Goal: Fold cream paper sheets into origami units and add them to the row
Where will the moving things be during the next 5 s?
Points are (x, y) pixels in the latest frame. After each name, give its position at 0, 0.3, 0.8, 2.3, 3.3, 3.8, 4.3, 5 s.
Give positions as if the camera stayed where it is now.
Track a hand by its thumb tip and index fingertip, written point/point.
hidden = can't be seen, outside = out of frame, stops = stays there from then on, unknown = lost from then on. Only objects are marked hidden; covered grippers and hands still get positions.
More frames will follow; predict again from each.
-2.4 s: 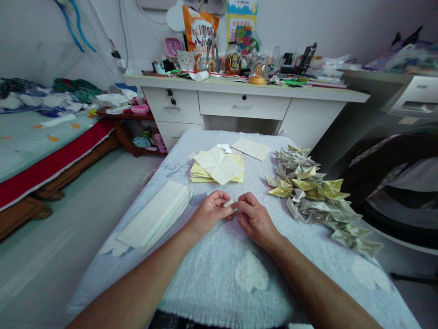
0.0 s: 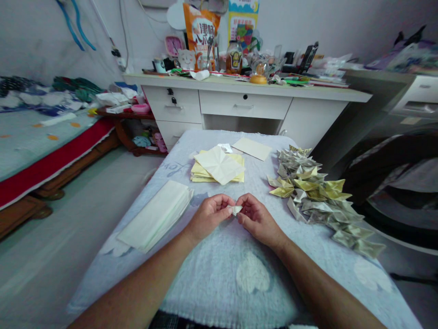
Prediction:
left hand: (235, 209)/(234, 207) (236, 212)/(236, 206) (234, 209)/(233, 207) (232, 219)/(231, 222) (231, 218)/(231, 221) (231, 216)/(230, 220) stops
right hand: (237, 215)/(239, 209) (236, 214)/(238, 210) (236, 211)/(237, 211) (236, 218)/(233, 218) (239, 218)/(237, 218) stops

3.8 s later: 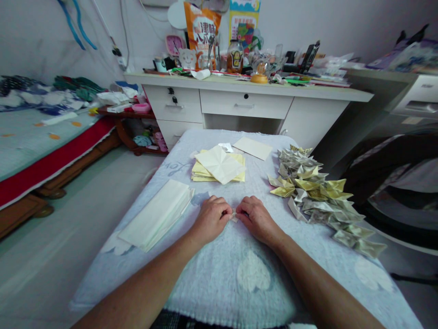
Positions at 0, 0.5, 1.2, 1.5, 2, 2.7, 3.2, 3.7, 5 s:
left hand: (232, 215)/(231, 219) (230, 214)/(231, 217) (232, 215)/(229, 218) (232, 214)/(229, 218) (231, 213)/(229, 218) (231, 215)/(229, 219) (231, 215)/(229, 218) (230, 213)/(230, 218) (233, 214)/(232, 210)

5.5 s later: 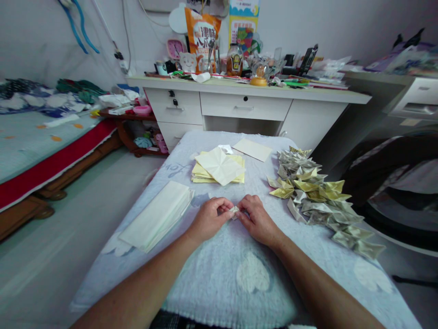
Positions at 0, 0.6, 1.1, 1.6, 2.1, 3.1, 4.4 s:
small folded cream paper piece: (234, 211) (235, 213) (235, 214) (233, 214) (233, 216) (234, 209) (236, 222)
left hand: (233, 213)/(233, 211) (234, 215)/(235, 211) (236, 216)/(233, 214) (233, 213)/(229, 215) (234, 214)/(229, 216) (235, 210)/(231, 206) (233, 222)/(231, 225)
right hand: (236, 212)/(237, 215) (235, 212)/(239, 220) (235, 213)/(238, 221) (233, 213)/(236, 223) (231, 216)/(235, 225) (232, 214)/(236, 218) (240, 221)/(237, 223)

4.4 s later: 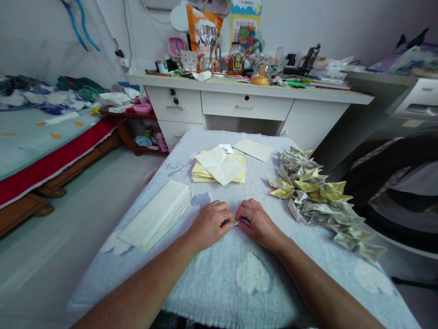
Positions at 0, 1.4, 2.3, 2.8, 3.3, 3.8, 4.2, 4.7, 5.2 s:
small folded cream paper piece: (236, 222) (234, 220) (234, 220) (233, 219) (233, 218) (236, 217) (237, 214) stops
left hand: (233, 222)/(231, 225) (229, 220)/(228, 225) (230, 218)/(227, 224) (229, 219)/(227, 215) (230, 221)/(230, 219) (233, 220)/(235, 217) (233, 217)/(233, 220) (234, 214)/(230, 221) (234, 214)/(229, 222)

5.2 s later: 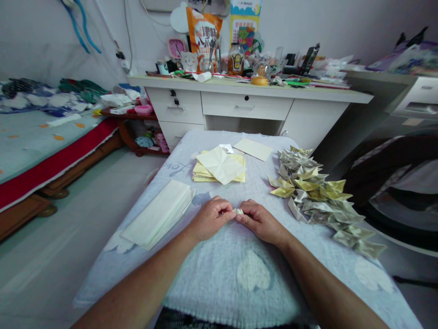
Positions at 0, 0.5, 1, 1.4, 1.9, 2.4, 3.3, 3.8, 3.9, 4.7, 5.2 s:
small folded cream paper piece: (239, 211) (238, 210) (239, 211) (238, 211) (239, 209) (236, 209) (237, 210) (233, 199) (232, 199) (234, 203) (234, 206)
left hand: (235, 213)/(230, 220) (235, 211)/(232, 218) (234, 212)/(229, 220) (234, 212)/(229, 220) (234, 210)/(237, 208) (231, 207)/(232, 210) (232, 206)/(232, 209) (226, 191)/(222, 196) (225, 190)/(221, 195) (232, 197)/(229, 200) (234, 204)/(233, 206)
right hand: (235, 216)/(240, 226) (237, 215)/(238, 224) (235, 215)/(240, 225) (233, 215)/(241, 225) (233, 215)/(239, 222) (237, 212)/(238, 205) (242, 208)/(242, 212) (246, 201)/(247, 204) (244, 201)/(247, 205) (240, 205)/(240, 209) (235, 210)/(232, 210)

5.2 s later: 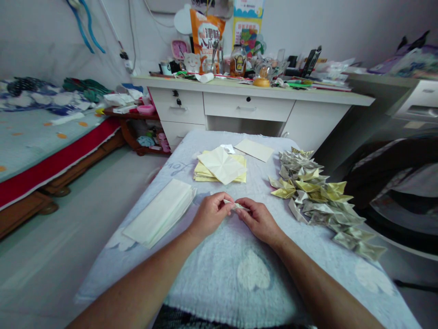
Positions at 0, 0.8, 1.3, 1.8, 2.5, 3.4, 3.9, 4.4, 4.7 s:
right hand: (236, 210)/(232, 210) (236, 213)/(235, 219) (240, 208)/(235, 216) (239, 208)/(234, 204) stops

